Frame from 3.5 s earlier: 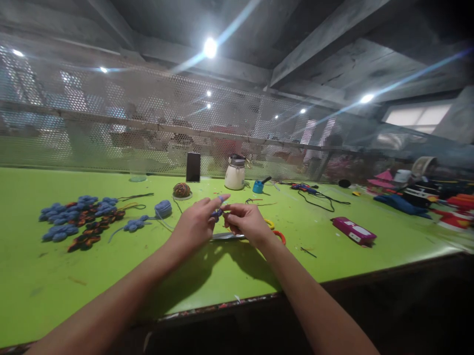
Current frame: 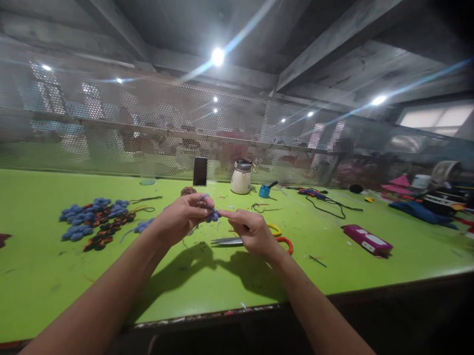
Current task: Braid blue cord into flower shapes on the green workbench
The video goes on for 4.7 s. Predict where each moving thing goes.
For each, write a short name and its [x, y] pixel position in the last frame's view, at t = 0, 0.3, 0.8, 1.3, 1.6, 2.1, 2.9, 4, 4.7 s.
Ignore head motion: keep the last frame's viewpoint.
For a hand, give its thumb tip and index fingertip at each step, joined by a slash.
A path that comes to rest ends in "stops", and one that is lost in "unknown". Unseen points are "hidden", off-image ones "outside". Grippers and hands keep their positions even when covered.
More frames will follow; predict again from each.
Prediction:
crochet hook: [222, 216] [225, 217] [229, 217] [227, 216] [227, 219] [229, 221] [229, 209] [229, 209] [231, 213]
left hand: [212, 215]/[212, 206] [215, 217]/[211, 209] [220, 221]/[227, 204] [224, 214]/[222, 196] [225, 218]/[221, 194] [224, 220]/[233, 199] [223, 210]/[219, 189] [223, 210]/[222, 190] [224, 213]/[225, 198]
right hand: [233, 224]/[219, 212] [230, 227]/[219, 213] [228, 220]/[223, 209] [227, 221]/[221, 210] [227, 223]/[220, 208] [227, 223]/[223, 215] [235, 217]/[229, 208] stops

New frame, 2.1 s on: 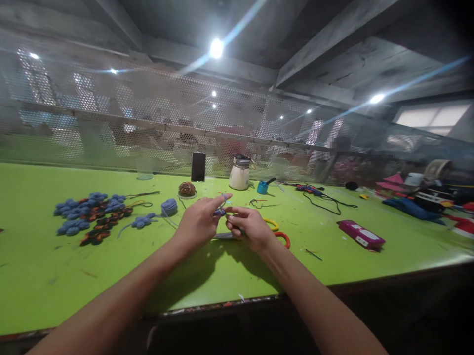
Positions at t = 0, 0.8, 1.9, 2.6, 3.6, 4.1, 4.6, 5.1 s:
crochet hook: [227, 216] [228, 204] [228, 204] [230, 208] [227, 216] [232, 212] [231, 205] [231, 205]
left hand: [223, 215]/[232, 194] [223, 205]/[219, 184] [222, 205]/[221, 185] [223, 208]/[224, 193] [223, 212]/[227, 196] [223, 207]/[224, 190] [218, 205]/[219, 189] [216, 206]/[217, 191]
right hand: [225, 218]/[221, 210] [233, 212]/[228, 203] [237, 212]/[230, 206] [233, 212]/[228, 207] [226, 217]/[222, 212] [231, 209]/[228, 204] [234, 213]/[229, 205] [235, 213]/[230, 206]

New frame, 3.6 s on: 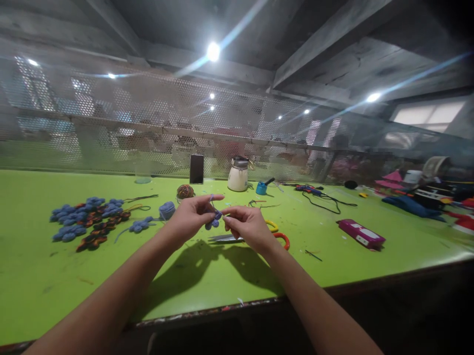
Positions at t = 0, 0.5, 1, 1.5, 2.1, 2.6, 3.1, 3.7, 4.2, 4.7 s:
blue crocheted flower in progress: [214, 221] [219, 214] [213, 213] [211, 213] [206, 216] [213, 218] [215, 219] [225, 219] [222, 222] [217, 225]
crochet hook: [224, 218] [229, 215] [228, 207] [228, 207] [232, 212] [228, 211] [227, 213] [235, 203] [231, 207] [225, 209]
left hand: [220, 215]/[225, 198] [220, 209]/[221, 193] [215, 208]/[216, 192] [213, 208]/[214, 194] [210, 211]/[219, 198] [217, 217]/[213, 216] [222, 214]/[212, 180] [203, 201]/[204, 195] [212, 208]/[212, 197] [226, 213]/[226, 192]
right hand: [223, 219]/[220, 214] [228, 212]/[225, 206] [231, 215]/[227, 207] [232, 215]/[227, 208] [234, 219]/[228, 214] [231, 219]/[227, 214] [227, 217]/[220, 207] [234, 211]/[234, 210] [231, 215]/[229, 214] [224, 216]/[223, 215]

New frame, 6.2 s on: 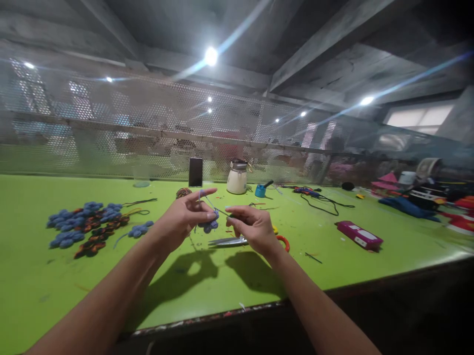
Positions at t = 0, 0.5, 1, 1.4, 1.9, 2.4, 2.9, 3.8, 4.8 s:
blue crocheted flower in progress: [210, 224] [207, 223] [211, 227] [217, 222] [207, 218] [215, 227] [216, 228] [209, 225] [199, 221]
left hand: [220, 216]/[217, 191] [212, 214]/[216, 192] [219, 223]/[227, 202] [224, 214]/[225, 192] [211, 212]/[211, 206] [223, 221]/[221, 195] [220, 224]/[219, 183] [218, 219]/[212, 189] [208, 215]/[212, 190]
right hand: [228, 223]/[225, 211] [231, 223]/[225, 216] [224, 224]/[223, 221] [228, 217]/[227, 214] [230, 222]/[227, 217] [228, 217]/[226, 215] [225, 220]/[222, 217] [227, 218]/[223, 215] [226, 222]/[223, 218]

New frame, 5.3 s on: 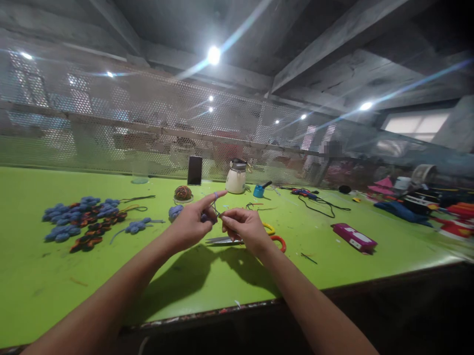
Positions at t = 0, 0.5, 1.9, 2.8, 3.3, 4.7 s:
blue crocheted flower in progress: [207, 219] [208, 220] [213, 225] [216, 221] [208, 219] [210, 217]
crochet hook: [222, 216] [224, 211] [228, 221] [232, 218] [225, 209] [225, 210]
left hand: [215, 222]/[225, 192] [214, 214]/[218, 188] [221, 228]/[223, 193] [226, 220]/[223, 192] [216, 218]/[221, 194] [220, 222]/[223, 193]
right hand: [222, 218]/[221, 220] [225, 214]/[224, 215] [226, 214]/[225, 217] [229, 211]/[227, 212] [227, 212]/[225, 215] [226, 213]/[224, 216]

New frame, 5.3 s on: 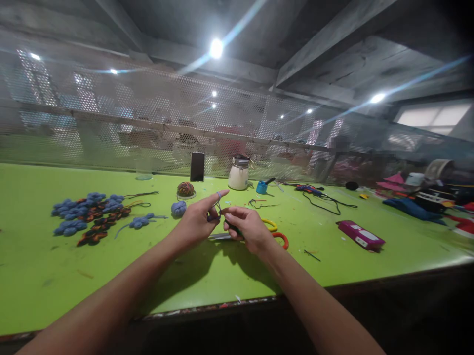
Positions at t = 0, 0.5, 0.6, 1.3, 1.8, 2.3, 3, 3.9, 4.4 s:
blue crocheted flower in progress: [213, 217] [209, 218] [213, 219] [224, 221] [218, 222] [225, 234] [226, 242] stops
crochet hook: [227, 222] [225, 216] [225, 212] [232, 205] [225, 215] [238, 225] [237, 239] stops
left hand: [218, 219]/[227, 191] [217, 222]/[219, 191] [218, 223]/[223, 193] [225, 222]/[227, 194] [223, 220]/[229, 196] [224, 237]/[237, 208] [227, 244]/[240, 220] [225, 246]/[239, 228] [224, 247]/[239, 229]
right hand: [223, 214]/[221, 214] [224, 218]/[215, 211] [222, 215]/[217, 209] [229, 212]/[230, 214] [229, 221]/[227, 226] [241, 231]/[230, 227] [245, 235]/[229, 240] [245, 239]/[230, 249] [245, 237]/[228, 245]

